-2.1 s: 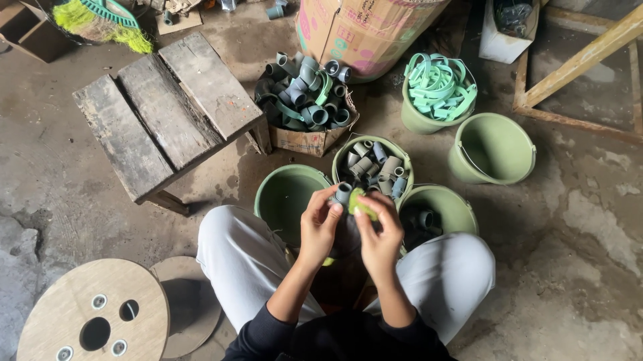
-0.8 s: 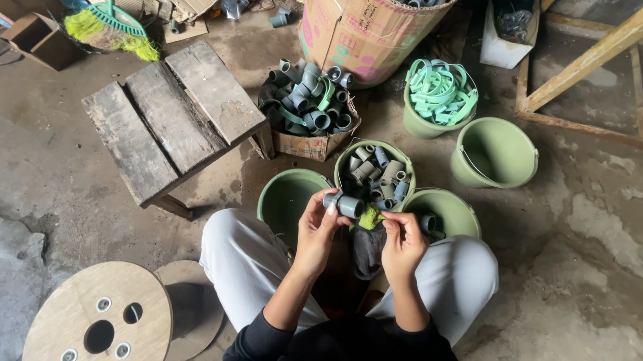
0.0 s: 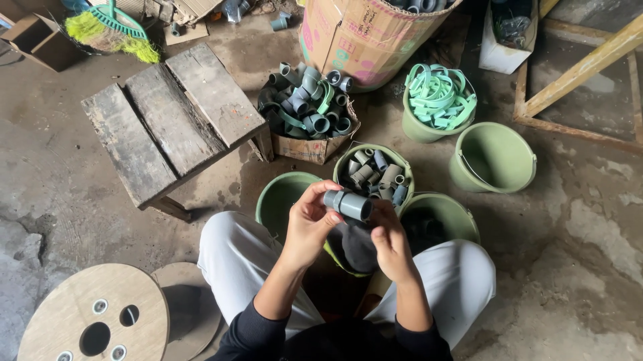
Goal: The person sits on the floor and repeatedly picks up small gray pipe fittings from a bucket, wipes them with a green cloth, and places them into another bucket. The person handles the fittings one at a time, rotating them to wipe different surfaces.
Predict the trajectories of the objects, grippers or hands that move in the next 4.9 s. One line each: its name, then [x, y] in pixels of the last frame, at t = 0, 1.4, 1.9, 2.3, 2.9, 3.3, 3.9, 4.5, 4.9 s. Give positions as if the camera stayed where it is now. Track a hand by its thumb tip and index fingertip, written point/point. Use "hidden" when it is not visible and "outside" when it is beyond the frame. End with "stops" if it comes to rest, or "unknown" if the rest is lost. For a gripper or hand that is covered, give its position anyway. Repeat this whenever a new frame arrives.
gray threaded pipe fitting: [348, 205] [337, 203] [349, 221] [348, 222] [361, 219] [361, 220] [349, 221] stops
green and dark gray cloth: [356, 246] [352, 241] [340, 244] [330, 221] [340, 194] [345, 254] [343, 250] [339, 248] [340, 254]
left hand: [341, 213]/[335, 187] [331, 211]/[320, 192] [335, 223]/[330, 217] [269, 152]/[274, 159] [350, 193]/[352, 192] [349, 196]/[354, 190] [340, 191]/[347, 196] [335, 191]/[342, 197] [341, 195]/[347, 199]
right hand: [382, 223]/[361, 217] [358, 223]/[355, 214] [345, 229]/[356, 210] [343, 231]/[360, 219] [348, 223]/[366, 212] [380, 220]/[365, 236] [364, 223]/[357, 221] [334, 236]/[356, 216] [362, 224]/[343, 231]

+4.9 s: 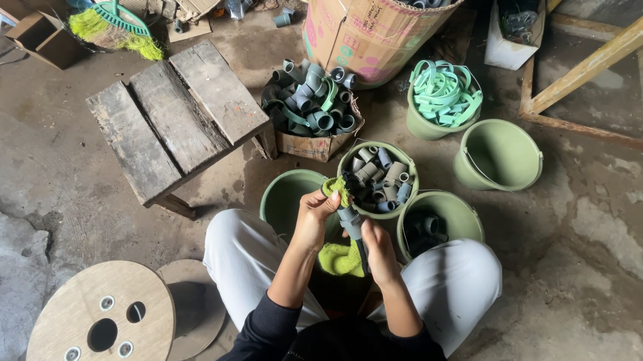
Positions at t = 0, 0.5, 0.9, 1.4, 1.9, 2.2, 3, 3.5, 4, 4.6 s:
gray threaded pipe fitting: [351, 222] [352, 225] [353, 226] [343, 209] [299, 177] [329, 202] [344, 210] [352, 208] [346, 207] [350, 212]
green and dark gray cloth: [344, 251] [344, 257] [348, 256] [349, 253] [362, 236] [389, 229] [357, 240] [345, 266] [368, 226] [369, 220]
left hand: [345, 192]/[351, 196] [343, 195]/[349, 197] [342, 194]/[350, 197] [351, 210]/[354, 203] [300, 181]/[304, 157] [320, 201]/[335, 174] [342, 212]/[333, 188] [351, 220]/[340, 194] [343, 216]/[328, 193] [344, 210]/[340, 196]
right hand: [366, 221]/[347, 228] [368, 224]/[348, 248] [369, 226]/[346, 252] [348, 233]/[343, 223] [378, 259]/[404, 208] [414, 235]/[420, 221] [372, 214]/[368, 202] [364, 221]/[353, 218] [371, 226]/[387, 229] [377, 213]/[391, 210]

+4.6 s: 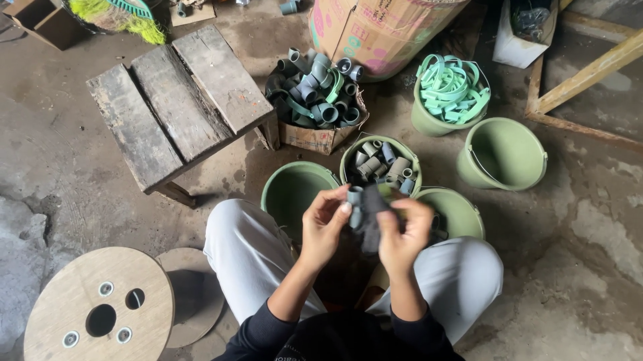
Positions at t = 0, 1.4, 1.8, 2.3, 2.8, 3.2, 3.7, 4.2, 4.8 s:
gray threaded pipe fitting: [355, 207] [357, 206] [354, 211] [360, 211] [368, 199] [352, 212] [340, 206] stops
green and dark gray cloth: [374, 216] [373, 218] [365, 232] [379, 221] [376, 229] [364, 234] [357, 235] [359, 230] [363, 230]
left hand: [349, 205]/[345, 189] [335, 204]/[340, 195] [352, 219]/[349, 201] [352, 215]/[348, 201] [361, 215]/[351, 206] [343, 209]/[347, 197] [333, 204]/[332, 178] [337, 206]/[330, 190] [337, 212]/[336, 207]
right hand: [383, 209]/[397, 206] [374, 215]/[380, 201] [382, 208]/[380, 196] [378, 218]/[385, 203] [371, 229]/[391, 212] [364, 220]/[368, 208] [358, 224]/[348, 219] [363, 218]/[361, 204] [372, 219]/[375, 202]

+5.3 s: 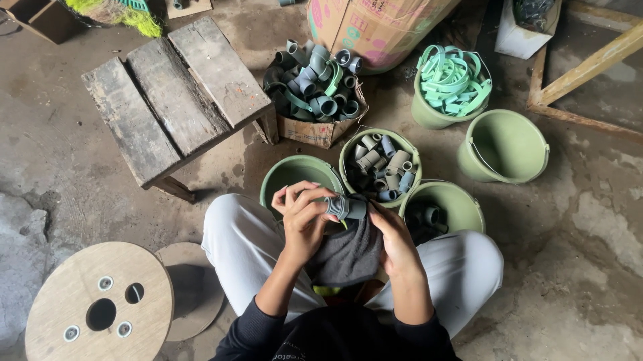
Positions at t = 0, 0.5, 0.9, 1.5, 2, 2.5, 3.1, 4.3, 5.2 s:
gray threaded pipe fitting: [346, 208] [343, 211] [348, 206] [415, 206] hidden hidden hidden hidden hidden
green and dark gray cloth: [349, 251] [368, 217] [352, 242] [400, 232] [411, 240] [416, 228] [394, 225] stops
small beige-gray pipe fitting: [406, 166] [406, 166] [406, 166] [406, 166] [406, 166] [406, 166] [399, 160] [305, 201] [303, 198]
left hand: [340, 215]/[334, 213] [346, 222]/[342, 219] [348, 214]/[344, 212] [407, 209]/[402, 212] [422, 212]/[424, 209] [414, 224]/[418, 210] [398, 177]/[405, 159] [305, 200]/[300, 194] [299, 192]/[302, 193]
right hand: [369, 206]/[359, 198] [362, 212]/[360, 204] [377, 201]/[365, 190] [417, 221]/[415, 215] [431, 236]/[428, 234] [424, 228]/[439, 236] [402, 180]/[410, 163] [308, 205]/[313, 198] [303, 203]/[309, 198]

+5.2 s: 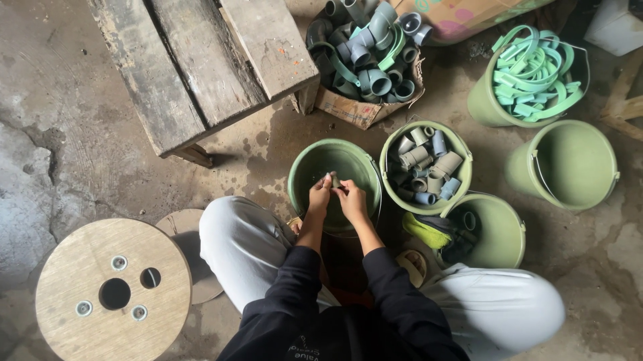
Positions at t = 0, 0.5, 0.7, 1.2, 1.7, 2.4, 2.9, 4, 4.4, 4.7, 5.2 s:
left hand: [330, 173]/[332, 174] [326, 176]/[325, 185] [335, 172]/[335, 177] [325, 176]/[332, 189] [334, 174]/[332, 188] [331, 176]/[331, 185] [333, 177]/[334, 182] [332, 172]/[332, 180] [334, 174]/[331, 183] [337, 175]/[335, 181] [329, 175]/[327, 185]
right hand: [334, 188]/[341, 183] [331, 189]/[332, 186] [347, 181]/[343, 192] [334, 192]/[333, 180] [337, 181]/[344, 184] [343, 177]/[344, 194] [336, 177]/[342, 191] [336, 174]/[341, 186] [335, 181]/[339, 175] [348, 174]/[345, 190] [335, 181]/[339, 186]

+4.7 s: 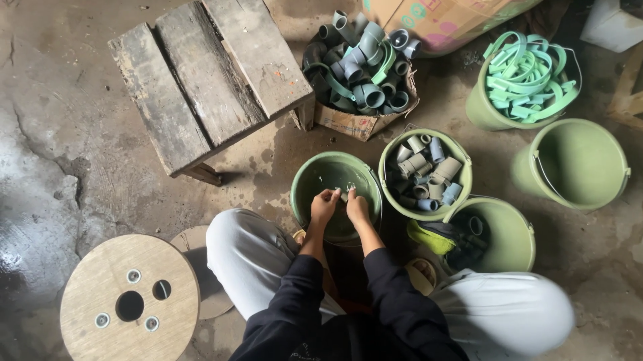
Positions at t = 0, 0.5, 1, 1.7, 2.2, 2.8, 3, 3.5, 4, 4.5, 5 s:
small beige-gray pipe fitting: [344, 196] [337, 196] [336, 193] [335, 194] [340, 194] [339, 194] [338, 191] [337, 195] [341, 199] [347, 191] [351, 184]
left hand: [339, 189]/[338, 194] [332, 189]/[331, 199] [325, 185]/[327, 197] [325, 184]/[328, 197] [333, 188]/[334, 193] [337, 186]/[337, 192] [334, 185]/[334, 194] [336, 191]/[333, 193] [340, 195]/[336, 194] [351, 190]/[343, 175] [365, 192]/[350, 175]
right hand: [349, 187]/[348, 203] [337, 195]/[342, 199] [335, 199]/[338, 195] [333, 199]/[338, 196] [341, 189]/[347, 194] [341, 191]/[347, 195] [336, 189]/[342, 192] [343, 189]/[346, 198] [346, 196]/[351, 197] [349, 200]/[356, 185] [353, 200]/[359, 176]

